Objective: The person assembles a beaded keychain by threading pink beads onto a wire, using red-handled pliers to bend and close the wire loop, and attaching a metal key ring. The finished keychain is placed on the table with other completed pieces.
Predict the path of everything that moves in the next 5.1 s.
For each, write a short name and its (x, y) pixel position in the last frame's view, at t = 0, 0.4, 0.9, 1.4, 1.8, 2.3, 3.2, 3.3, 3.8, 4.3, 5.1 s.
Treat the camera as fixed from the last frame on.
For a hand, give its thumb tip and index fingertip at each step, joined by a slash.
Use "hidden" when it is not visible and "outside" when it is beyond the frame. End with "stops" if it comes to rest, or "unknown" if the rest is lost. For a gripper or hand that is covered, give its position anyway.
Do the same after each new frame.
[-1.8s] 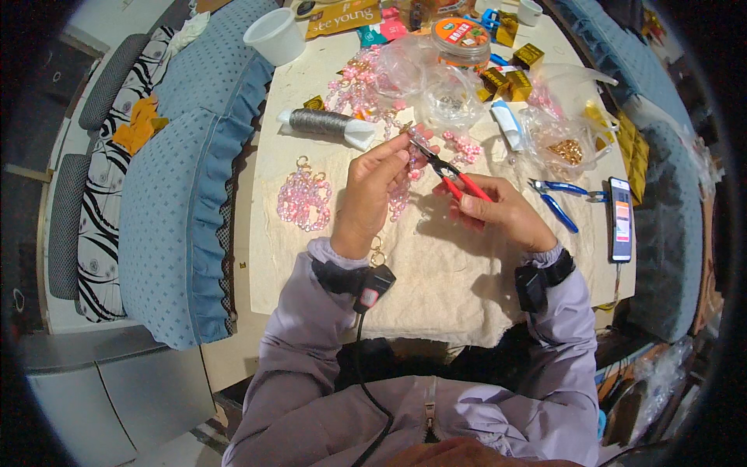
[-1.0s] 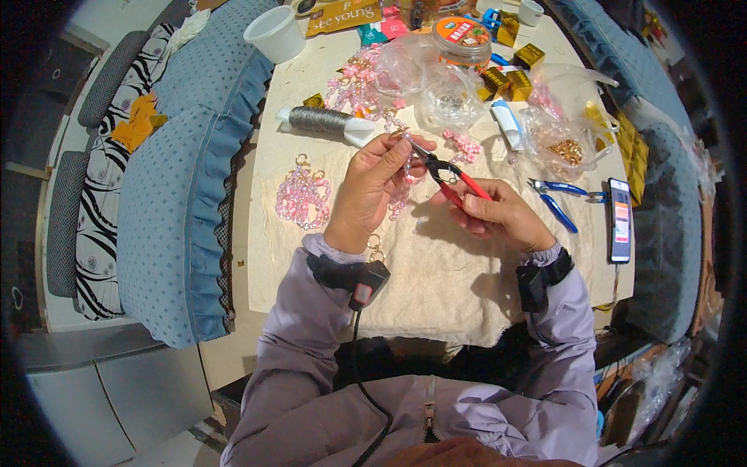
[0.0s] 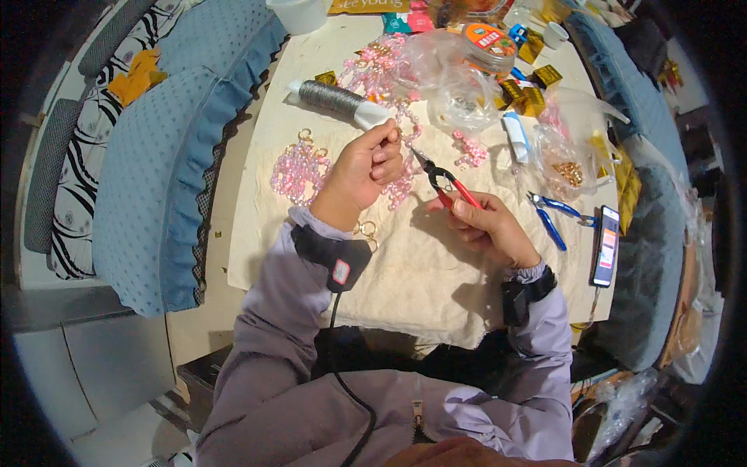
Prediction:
red-handled pliers: (441, 180) (439, 185) (449, 190) (464, 181) (462, 183) (466, 184) (471, 186) stops
pink bead loop: (407, 169) (405, 171) (412, 169) (434, 165) (431, 165) (433, 162) (438, 158) (437, 157) (436, 158) (437, 159) (444, 153)
gold key ring: (397, 132) (403, 135) hidden hidden hidden (421, 150) (423, 146) (423, 146) (425, 146) (426, 147) (422, 138)
left hand: (390, 120)/(387, 139) (402, 128)/(393, 139) (365, 117)/(353, 126) (418, 138)/(399, 150) (405, 122)/(397, 150) (415, 133)/(416, 144) (421, 143)/(419, 134) (421, 142)/(418, 133) (419, 142)/(416, 131) (421, 142)/(422, 130) (291, 144)/(294, 137)
right hand: (454, 203)/(434, 209) (451, 208)/(432, 212) (465, 210)/(445, 219) (480, 198)/(458, 212) (478, 198)/(456, 215) (477, 210)/(459, 208) (472, 211)/(463, 205) (470, 212)/(462, 204) (468, 214)/(461, 203) (470, 212)/(464, 203) (474, 209)/(469, 196)

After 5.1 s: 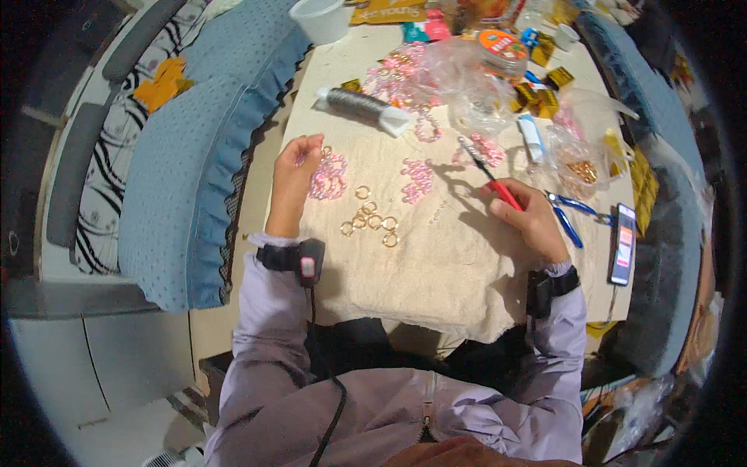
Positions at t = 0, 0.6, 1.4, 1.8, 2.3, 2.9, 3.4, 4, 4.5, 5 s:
red-handled pliers: (491, 181) (494, 176) (494, 179) (499, 186) (499, 186) (494, 183) (492, 183) (494, 190) (500, 175) (533, 188)
pink bead loop: (463, 154) (463, 154) (462, 155) (462, 163) (459, 162) (454, 161) (454, 162) (457, 166) (448, 153) (473, 172)
gold key ring: (442, 140) (439, 133) (451, 141) (450, 147) (451, 151) (454, 150) (454, 150) (453, 152) (445, 144) (462, 157)
left hand: (320, 147)/(322, 141) (427, 133)/(426, 127) (446, 139)/(446, 132) (448, 142)/(443, 127) (449, 145)/(445, 129) (449, 144)/(449, 137) (451, 144)/(451, 139) (449, 145)/(453, 140) (440, 139)/(440, 134) (457, 151)/(459, 144)
right hand: (493, 206)/(488, 195) (502, 200)/(482, 196) (502, 203)/(484, 202) (499, 211)/(493, 200) (496, 213)/(500, 194) (494, 213)/(502, 189) (493, 214)/(504, 187) (493, 218)/(491, 203) (498, 213)/(510, 174) (470, 183)/(472, 165)

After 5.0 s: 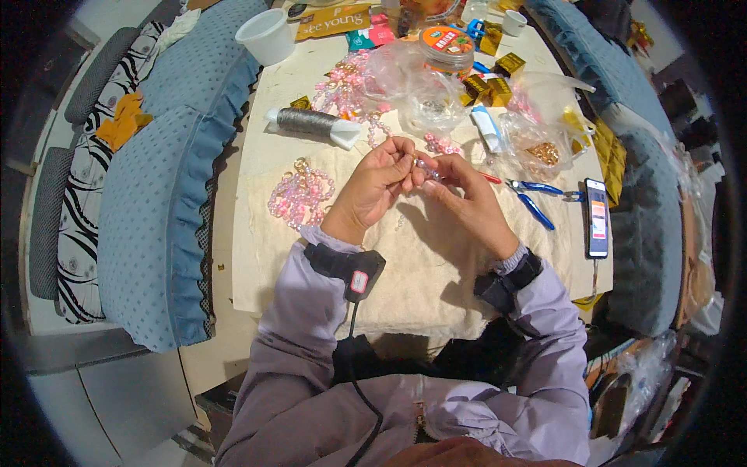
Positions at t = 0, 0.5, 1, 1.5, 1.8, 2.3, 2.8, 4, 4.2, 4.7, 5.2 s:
red-handled pliers: (488, 177) (488, 177) (488, 177) (488, 177) (488, 177) (488, 177) (442, 174) (443, 168) stops
pink bead loop: (431, 173) (437, 178) (443, 183) (448, 177) (448, 184) (449, 183) (433, 205) stops
gold key ring: (417, 160) (422, 166) (429, 172) (433, 179) (434, 183) (416, 162) (409, 157) (403, 147) stops
left hand: (411, 155)/(412, 148) (416, 159)/(415, 154) (424, 169)/(423, 162) (432, 174)/(432, 169) (433, 179)/(434, 181) (409, 154)/(413, 163) (404, 151)/(409, 158) (395, 142)/(398, 149) (395, 141)/(398, 149) (398, 143)/(402, 147) (402, 144)/(406, 143)
right hand: (428, 185)/(429, 167) (438, 168)/(435, 165) (435, 173)/(431, 167) (436, 176)/(434, 171) (440, 186)/(445, 169) (439, 191)/(441, 179) (455, 186)/(466, 164) (459, 194)/(456, 152) (459, 191)/(458, 152) (461, 190)/(456, 159) (465, 187)/(458, 155)

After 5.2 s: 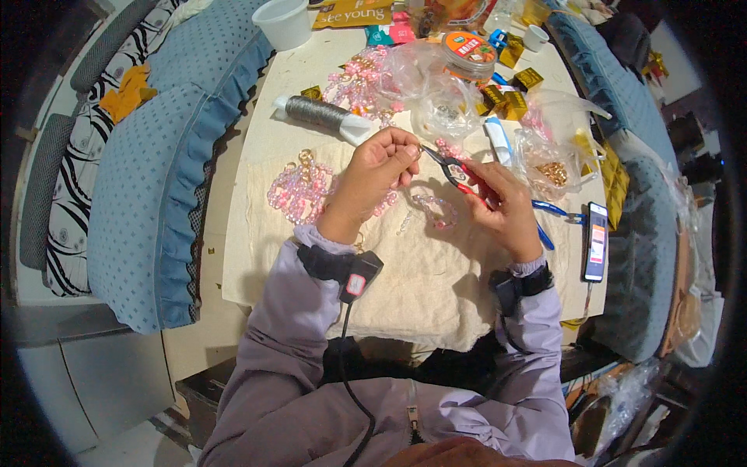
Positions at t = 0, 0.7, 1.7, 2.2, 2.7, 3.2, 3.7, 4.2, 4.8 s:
red-handled pliers: (455, 172) (489, 156) (475, 155) (476, 156) (470, 160) (481, 158) (488, 152) (481, 154) (465, 165)
gold key ring: (417, 149) (433, 163) (448, 182) (455, 181) (441, 167) (451, 179) (455, 180) (453, 176) (437, 161)
left hand: (414, 147)/(417, 146) (429, 162)/(430, 161) (449, 190)/(448, 173) (449, 187)/(447, 175) (437, 166)/(436, 164) (445, 181)/(442, 176) (450, 186)/(448, 177) (449, 186)/(444, 176) (431, 167)/(431, 161)
right hand: (472, 198)/(468, 164) (471, 184)/(469, 160) (457, 181)/(454, 164) (460, 182)/(457, 164) (458, 186)/(461, 163) (465, 183)/(466, 155) (467, 177)/(469, 158) (460, 178)/(460, 162) (451, 188)/(463, 154)

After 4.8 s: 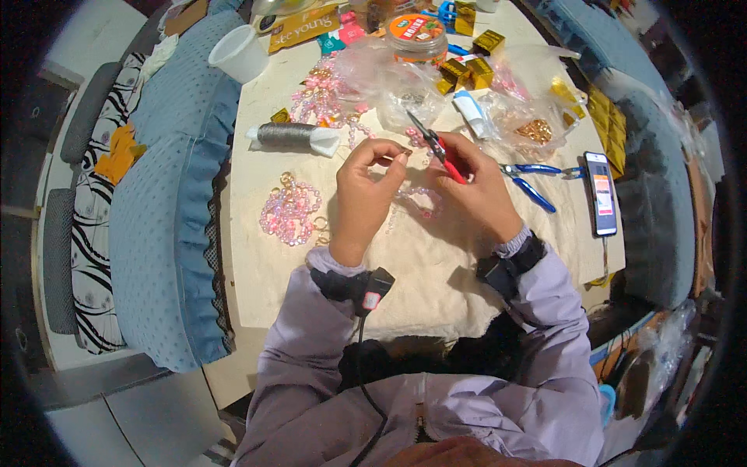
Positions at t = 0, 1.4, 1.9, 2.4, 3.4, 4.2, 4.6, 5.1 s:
red-handled pliers: (438, 148) (431, 162) (432, 164) (432, 169) (425, 164) (427, 169) stops
gold key ring: (407, 152) (390, 139) (396, 136) (390, 145) (384, 145) (388, 153) (389, 159) (391, 162)
left hand: (403, 159)/(401, 153) (386, 148)/(383, 144) (375, 140)/(377, 130) (373, 141)/(384, 134) (377, 144)/(378, 138) (382, 149)/(393, 154) (381, 153)/(387, 165) (383, 154)/(386, 174)
right hand: (429, 175)/(433, 138) (432, 183)/(432, 151) (428, 189)/(424, 168) (426, 192)/(423, 171) (442, 183)/(433, 139) (435, 190)/(434, 155) stops

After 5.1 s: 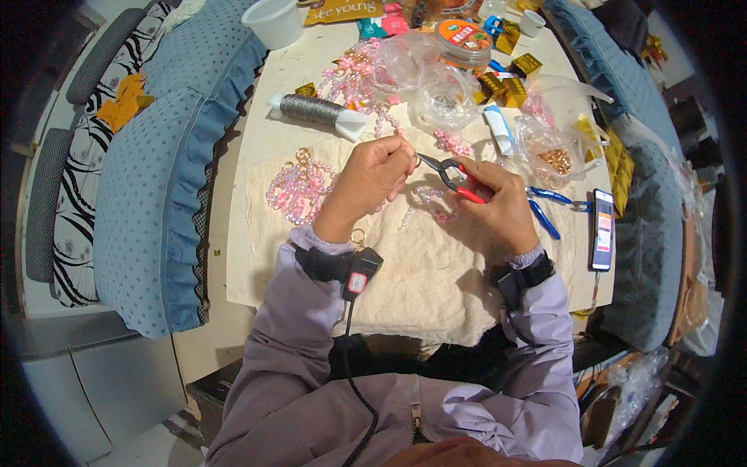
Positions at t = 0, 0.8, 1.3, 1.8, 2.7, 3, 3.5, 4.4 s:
red-handled pliers: (453, 175) (463, 186) (462, 184) (462, 184) (465, 175) (514, 181) stops
pink bead loop: (438, 204) (438, 204) (438, 204) (438, 204) (438, 204) (431, 205) (451, 164) (449, 181)
gold key ring: (417, 159) (420, 179) (419, 176) (420, 176) (407, 149) (410, 149) (429, 163) (431, 166)
left hand: (412, 150)/(410, 170) (415, 172)/(413, 191) (416, 170)/(414, 188) (415, 167)/(414, 186) (398, 147)/(402, 164) (402, 146)/(405, 162) (423, 159)/(423, 176) (424, 165)/(425, 183)
right hand: (458, 197)/(459, 163) (466, 204)/(462, 176) (471, 201)/(466, 166) (473, 201)/(466, 163) (472, 190)/(477, 160) (444, 198)/(439, 188) (448, 169)/(451, 160) (447, 167)/(445, 168)

